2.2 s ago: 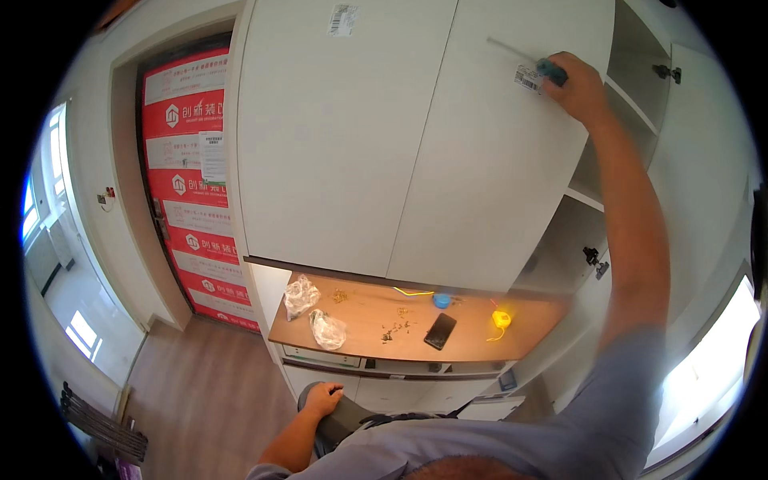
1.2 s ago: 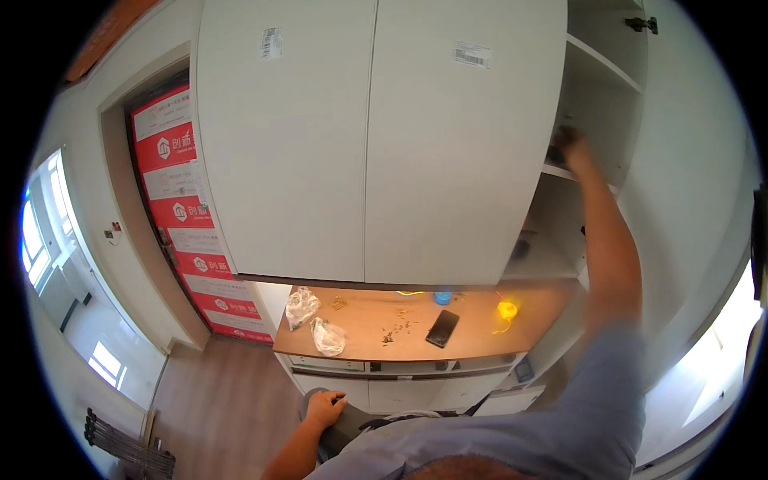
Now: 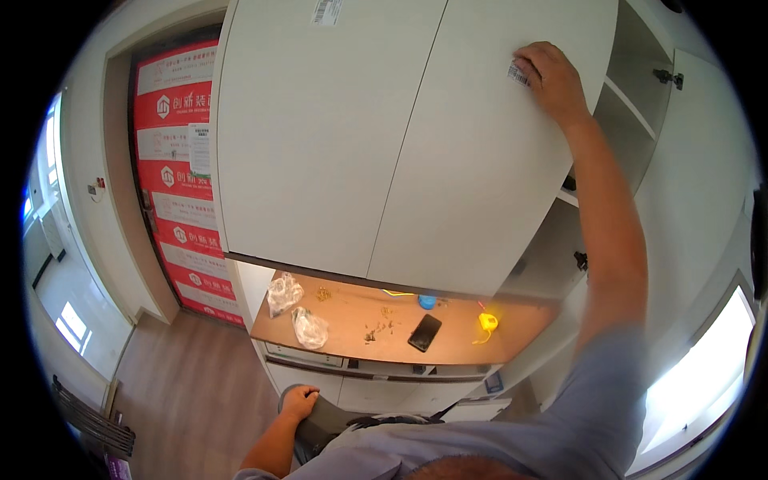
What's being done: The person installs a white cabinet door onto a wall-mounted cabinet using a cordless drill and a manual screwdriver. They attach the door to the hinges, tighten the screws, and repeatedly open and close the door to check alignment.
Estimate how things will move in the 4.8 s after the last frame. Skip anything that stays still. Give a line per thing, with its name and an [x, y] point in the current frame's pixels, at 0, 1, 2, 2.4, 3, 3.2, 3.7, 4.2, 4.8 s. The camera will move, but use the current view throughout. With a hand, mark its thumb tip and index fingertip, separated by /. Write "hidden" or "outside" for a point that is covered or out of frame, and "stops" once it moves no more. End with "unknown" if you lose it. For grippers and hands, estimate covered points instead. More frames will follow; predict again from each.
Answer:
white barcode sticker: [518, 73] [521, 73] [521, 74] [525, 76] [518, 76] [530, 81] [607, 136] [583, 137] [586, 137]
right hand: [526, 60]/[524, 57] [520, 61]/[522, 57] [524, 65]/[518, 53] [541, 70]/[540, 62] [525, 69]/[527, 67] [541, 80]/[543, 78] [609, 144]/[610, 144] [581, 142]/[582, 142] [582, 137]/[579, 132]

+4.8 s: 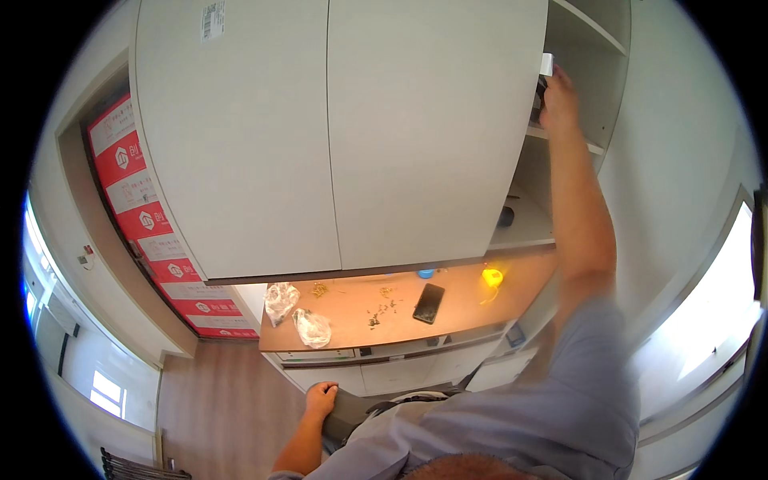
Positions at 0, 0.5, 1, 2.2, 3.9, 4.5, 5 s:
white cabinet door: [432, 138] [432, 138] [432, 138] [432, 138] [466, 192] [497, 206] [512, 180]
white cabinet door: [236, 138] [236, 138] [236, 138] [236, 138] [252, 197] [248, 177] [240, 162]
left hand: [335, 388]/[335, 386] [336, 388]/[336, 386] [336, 388]/[336, 385] [338, 387]/[338, 384] [321, 288]/[329, 268] [323, 264]/[338, 247] [331, 269]/[338, 257]
right hand: [542, 64]/[537, 60] [539, 66]/[526, 68] [541, 70]/[522, 71] [538, 55]/[533, 62] [563, 145]/[588, 109] [517, 277]/[579, 161] [549, 224]/[586, 154]

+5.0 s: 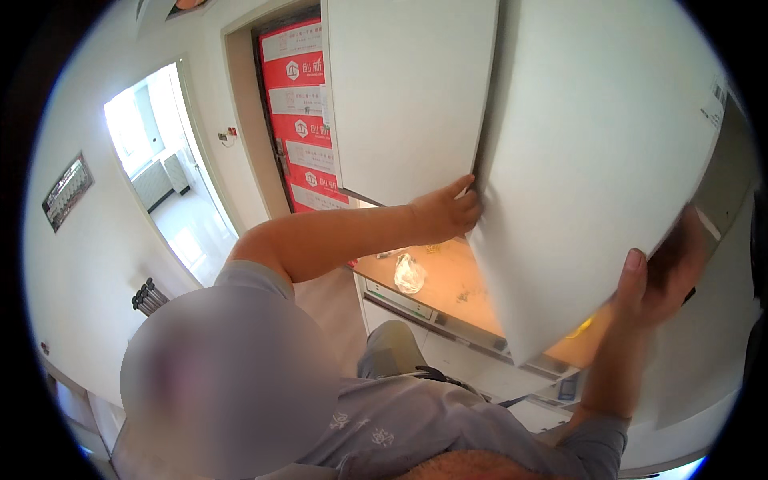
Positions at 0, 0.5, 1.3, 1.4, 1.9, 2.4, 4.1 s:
white cabinet door: [588, 162] [600, 155] [575, 137] [576, 137] [571, 149] stops
white cabinet door: [408, 102] [325, 77] [258, 110] [260, 112] [245, 116] [230, 78] [245, 63]
left hand: [451, 223]/[462, 217] [361, 265]/[360, 251] [259, 238]/[251, 230] [259, 238]/[251, 231] [241, 242]/[233, 238] [241, 243]/[231, 238] [261, 255]/[254, 249]
right hand: [635, 251]/[688, 202] [603, 285]/[630, 263] [614, 242]/[612, 246] [615, 240]/[612, 244] [614, 257]/[621, 245] [600, 262]/[611, 241] unknown

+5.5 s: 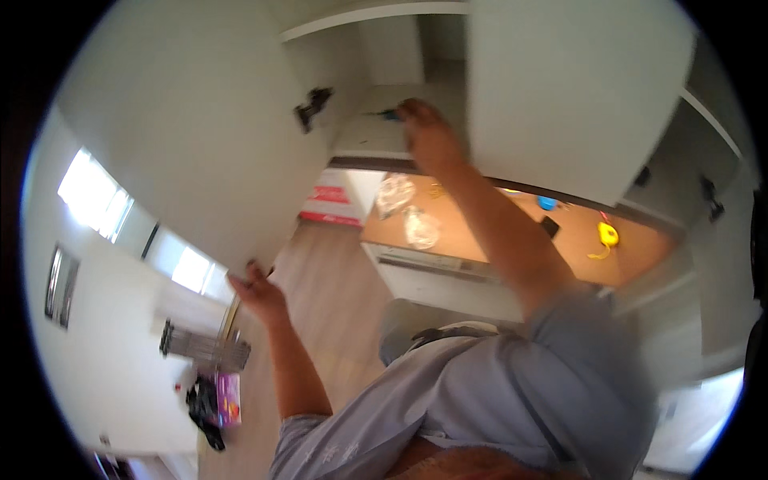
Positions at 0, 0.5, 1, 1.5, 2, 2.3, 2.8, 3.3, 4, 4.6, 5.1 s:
teal-handled screwdriver: [391, 114] [687, 226] [650, 168] [671, 173] stops
white cabinet door: [570, 96] [570, 96] [570, 96] [570, 96] [595, 123] [578, 86] [617, 74] [595, 90] [644, 86] stops
white cabinet door: [192, 126] [210, 120] [176, 74] [160, 96] [261, 206] [280, 257] [267, 173] [200, 94] [169, 115] [145, 133] [157, 113]
left hand: [248, 264]/[239, 261] [246, 266]/[239, 266] [262, 266]/[250, 268] [264, 271]/[253, 271] [295, 256]/[286, 272] [304, 249]/[291, 266] [301, 256]/[287, 264] [296, 264]/[289, 268] [265, 274]/[264, 262] [267, 270]/[257, 269] [274, 270]/[266, 270]
right hand: [416, 133]/[403, 114] [691, 250]/[697, 240] [657, 193]/[659, 176] [717, 151]/[717, 137] [632, 144]/[630, 133] [634, 144]/[630, 135] [638, 208]/[643, 193] [579, 320]/[590, 284] [592, 249]/[581, 214] [665, 179]/[667, 165] [619, 119]/[615, 110]

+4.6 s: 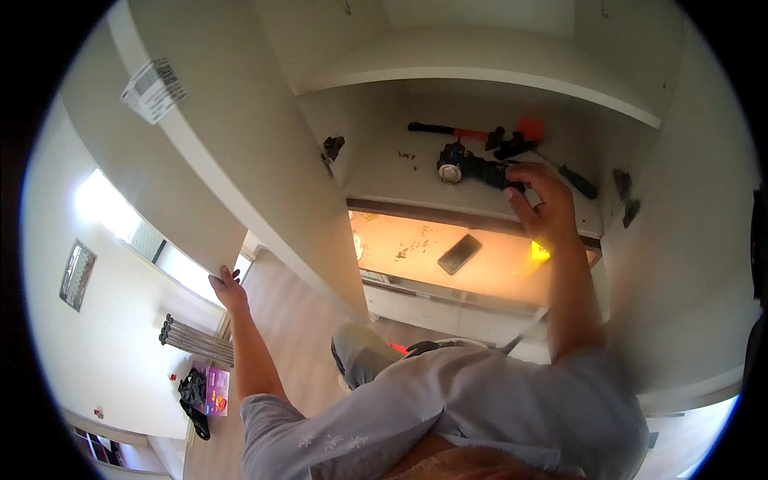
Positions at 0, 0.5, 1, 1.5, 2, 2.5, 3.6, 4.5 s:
white cabinet door: [150, 180] [155, 169] [195, 178] [188, 189] [200, 188] stops
claw hammer with red and black handle: [462, 132] [462, 132] [453, 125] [430, 109] [468, 291] [408, 331] [259, 186] [263, 149]
right hand: [509, 190]/[512, 174] [495, 134]/[496, 125] [483, 129]/[485, 123] [480, 140]/[480, 124] [475, 303]/[480, 317] [411, 340]/[413, 338] [277, 174]/[283, 180] [286, 145]/[291, 139]

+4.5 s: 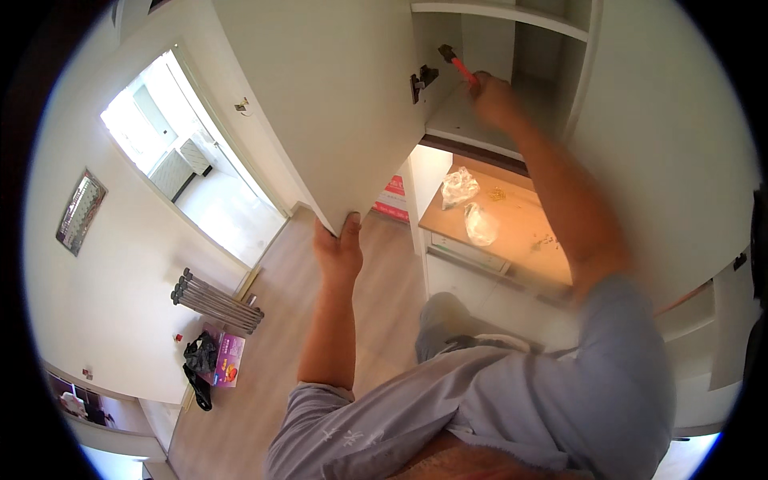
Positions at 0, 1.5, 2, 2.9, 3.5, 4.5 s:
white cabinet door: [330, 96] [323, 104] [309, 109] [287, 102] [285, 8] [288, 24]
claw hammer with red and black handle: [469, 77] [462, 81] [478, 97] [631, 247] [601, 225] [650, 244]
left hand: [352, 212]/[339, 204] [348, 213]/[336, 205] [343, 212]/[329, 203] [334, 217]/[312, 207] [337, 221]/[325, 210] [305, 220]/[291, 209]
right hand: [473, 85]/[475, 82] [480, 81]/[479, 76] [483, 121]/[486, 117] [620, 254]/[613, 243] [601, 226]/[597, 208] [641, 253]/[640, 240]

